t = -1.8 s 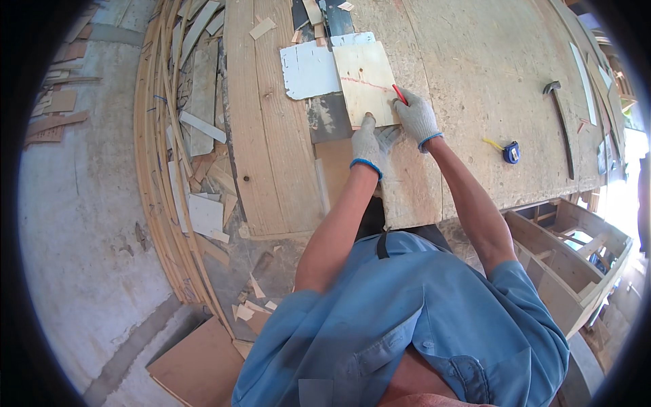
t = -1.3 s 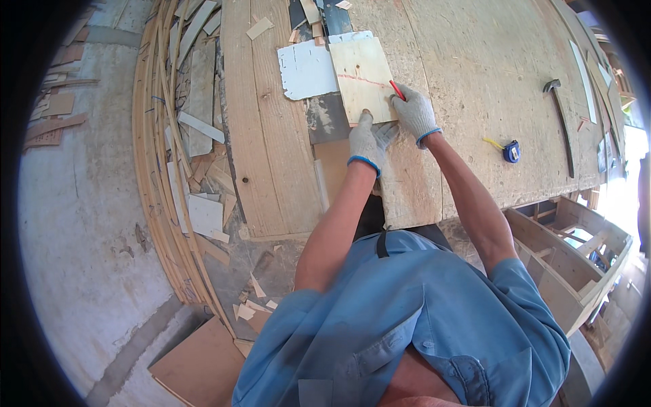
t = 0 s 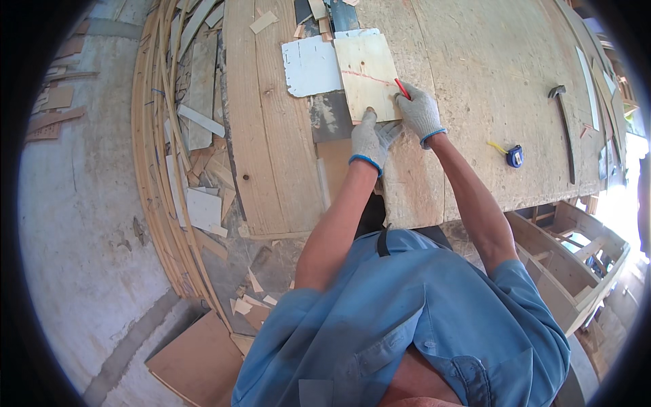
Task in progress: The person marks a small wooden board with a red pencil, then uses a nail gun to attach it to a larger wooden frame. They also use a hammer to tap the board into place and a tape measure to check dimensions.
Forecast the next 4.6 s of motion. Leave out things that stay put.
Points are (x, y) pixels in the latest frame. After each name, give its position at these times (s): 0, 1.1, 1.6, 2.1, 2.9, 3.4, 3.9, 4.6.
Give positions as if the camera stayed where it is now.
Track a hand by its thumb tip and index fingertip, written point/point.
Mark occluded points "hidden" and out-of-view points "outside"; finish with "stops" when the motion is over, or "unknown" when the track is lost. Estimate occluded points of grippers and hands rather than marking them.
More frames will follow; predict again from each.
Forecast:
small plywood board with red line: (368, 77) (365, 58) (451, 101) (572, 229) (578, 316) stops
red pencil: (404, 91) (397, 68) (514, 151) (590, 288) (561, 346) (566, 336) (565, 335) (573, 336)
left hand: (370, 107)/(379, 105) (364, 84)/(374, 81) (421, 139)/(437, 132) (557, 220)/(555, 216) (583, 301)/(585, 297) (580, 304)/(586, 303) (584, 304)/(586, 303) (584, 299)/(586, 301)
right hand: (397, 96)/(398, 85) (390, 73)/(393, 69) (473, 124)/(466, 127) (564, 253)/(561, 245) (559, 340)/(554, 340) (561, 330)/(566, 330) (560, 331)/(567, 330) (566, 327)/(569, 328)

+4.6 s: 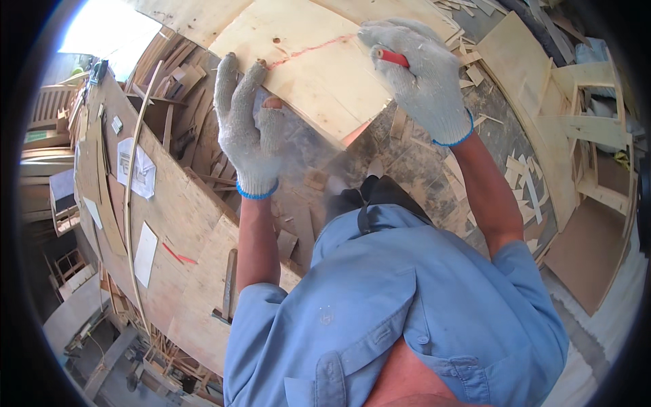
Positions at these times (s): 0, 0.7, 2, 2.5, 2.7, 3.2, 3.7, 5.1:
small plywood board with red line: (310, 56) (314, 56) (320, 36) stops
red pencil: (395, 59) (434, 72) (365, 199) (263, 298) (266, 297) (257, 325) (257, 325) hidden
long thin wooden strip: (129, 193) (129, 193) (129, 193) (129, 193) (129, 193) (129, 193) (129, 193) (127, 178)
left hand: (268, 98)/(258, 67) (272, 103)/(259, 68) (336, 210)/(332, 186) (282, 289)/(282, 288) (285, 295)/(282, 295) (240, 259)/(226, 255) (277, 165)/(271, 158) (155, 110)/(154, 110)
right hand: (377, 56)/(368, 38) (400, 57)/(385, 38) (360, 169)/(339, 165) (270, 255)/(261, 243) (272, 264)/(268, 257) (305, 232)/(307, 226) (395, 154)/(400, 155) (362, 166)/(365, 172)

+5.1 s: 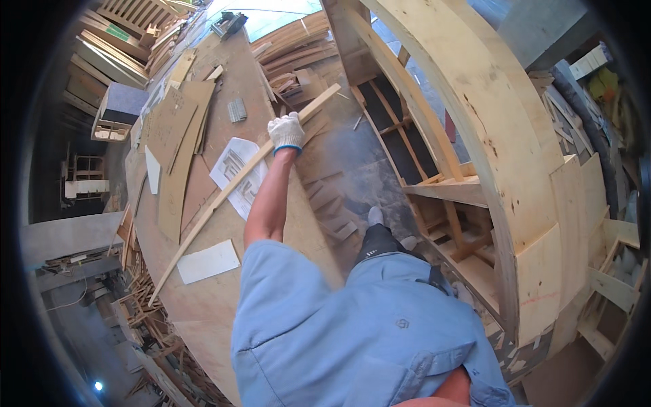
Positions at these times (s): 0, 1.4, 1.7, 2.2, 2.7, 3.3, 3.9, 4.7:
pneumatic nail gun: (230, 24) (234, 17) (233, 22) (236, 23) (242, 21) outside (294, 4) outside
long thin wooden strip: (232, 185) (305, 140) stops
left hand: (294, 123)/(292, 122) (245, 29)/(236, 24) (244, 35)/(236, 33) (247, 23)/(241, 29) (250, 25)/(243, 28) outside (301, 7)/(302, 8) (294, 10)/(299, 7)
right hand: (455, 285)/(451, 286) (440, 251)/(440, 260) (437, 228)/(432, 236) (438, 232)/(439, 243) (435, 232)/(433, 239) (434, 233)/(433, 240) (430, 222)/(427, 230) (422, 191)/(418, 202)

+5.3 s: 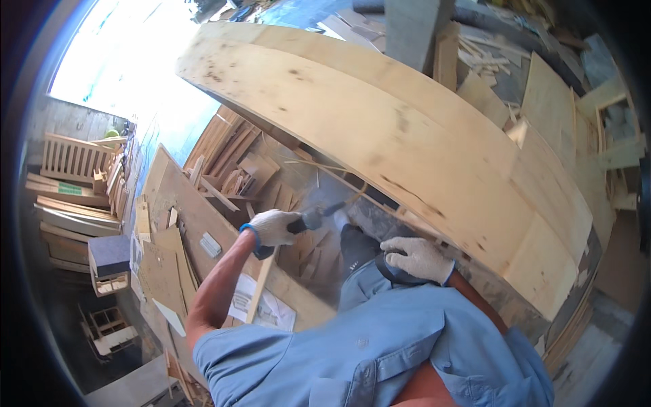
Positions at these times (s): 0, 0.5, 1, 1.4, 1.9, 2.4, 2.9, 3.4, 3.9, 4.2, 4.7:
small plywood board with red line: (544, 265) (544, 265) (544, 265) (544, 265) (544, 265) (542, 272) (532, 274) (543, 268) stops
pneumatic nail gun: (288, 230) (394, 286) (429, 292) (458, 316) (492, 333) (543, 305) (544, 269) (536, 266) (559, 260) (580, 262) (604, 248)
left hand: (293, 240)/(299, 224) (402, 298)/(408, 286) (427, 305)/(436, 291) (453, 319)/(454, 309) (424, 307)/(418, 295) (549, 297)/(550, 286) (539, 296)/(544, 289) (546, 293)/(553, 289) (544, 297)/(552, 292) (541, 294)/(548, 288) (542, 288)/(547, 282)
right hand: (389, 259)/(385, 246) (420, 298)/(415, 276) (456, 303)/(449, 288) (466, 327)/(457, 317) (509, 339)/(497, 328) (556, 315)/(541, 306) (553, 282)/(542, 277) (543, 278)/(534, 273) (567, 275)/(560, 276) (588, 273)/(580, 278) (616, 235)/(608, 252)

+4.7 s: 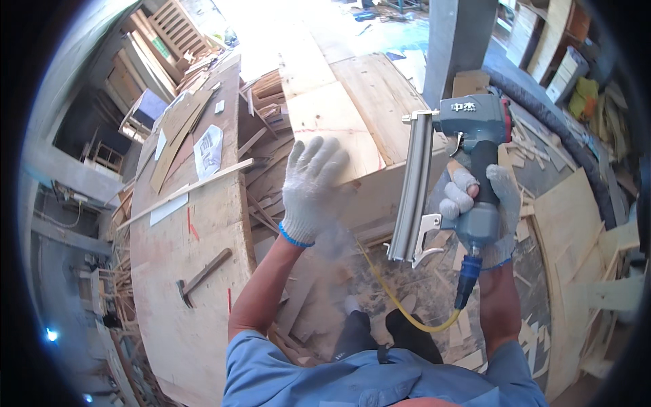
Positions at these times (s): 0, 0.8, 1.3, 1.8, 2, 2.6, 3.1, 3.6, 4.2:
pneumatic nail gun: (460, 163) (428, 145) (421, 140) (433, 110) (408, 85) (365, 79) (405, 132) (395, 132) (314, 85)
left hand: (349, 181)/(342, 152) (351, 182)/(342, 153) (352, 182)/(340, 152) (355, 182)/(342, 151) (357, 182)/(346, 152) (359, 183)/(347, 153) (356, 180)/(343, 145) (342, 170)/(338, 148) (330, 166)/(335, 159)
right hand: (501, 163)/(481, 188) (455, 123)/(433, 130) (442, 115)/(428, 125) (449, 94)/(439, 105) (418, 70)/(416, 83) (356, 58)/(367, 71) (418, 127)/(423, 135) (413, 131)/(420, 142) (301, 67)/(315, 75)

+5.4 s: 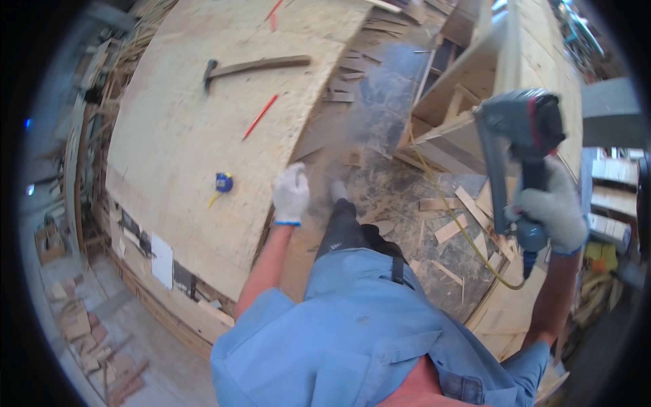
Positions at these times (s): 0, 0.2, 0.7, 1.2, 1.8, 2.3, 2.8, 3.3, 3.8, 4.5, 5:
red pencil: (260, 117) (260, 117) (246, 129) (233, 162) (224, 156) (239, 161) stops
pneumatic nail gun: (524, 158) (392, 157) (248, 104) (238, 109) stops
claw hammer with wooden handle: (254, 66) (254, 66) (254, 66) (254, 66) (233, 65) (537, 97) (577, 86) (593, 74) (615, 127) (567, 174) (442, 215)
left hand: (302, 176)/(303, 168) (248, 170)/(241, 158) (248, 158)/(240, 145) (228, 188)/(226, 180) (226, 167)/(223, 164) (475, 84)/(481, 64) (508, 83)/(518, 71) (511, 86)/(523, 74) (505, 82)/(515, 69) (507, 83)/(514, 67) (371, 179)/(374, 176)
right hand: (519, 195)/(509, 166) (399, 184)/(392, 161) (260, 107)/(257, 100) (247, 91)/(249, 84) (285, 101)/(292, 98) (543, 177)/(547, 166) (584, 131)/(589, 130) (591, 104)/(596, 106) (606, 155)/(613, 151) (563, 229)/(570, 225) (452, 256)/(454, 254)

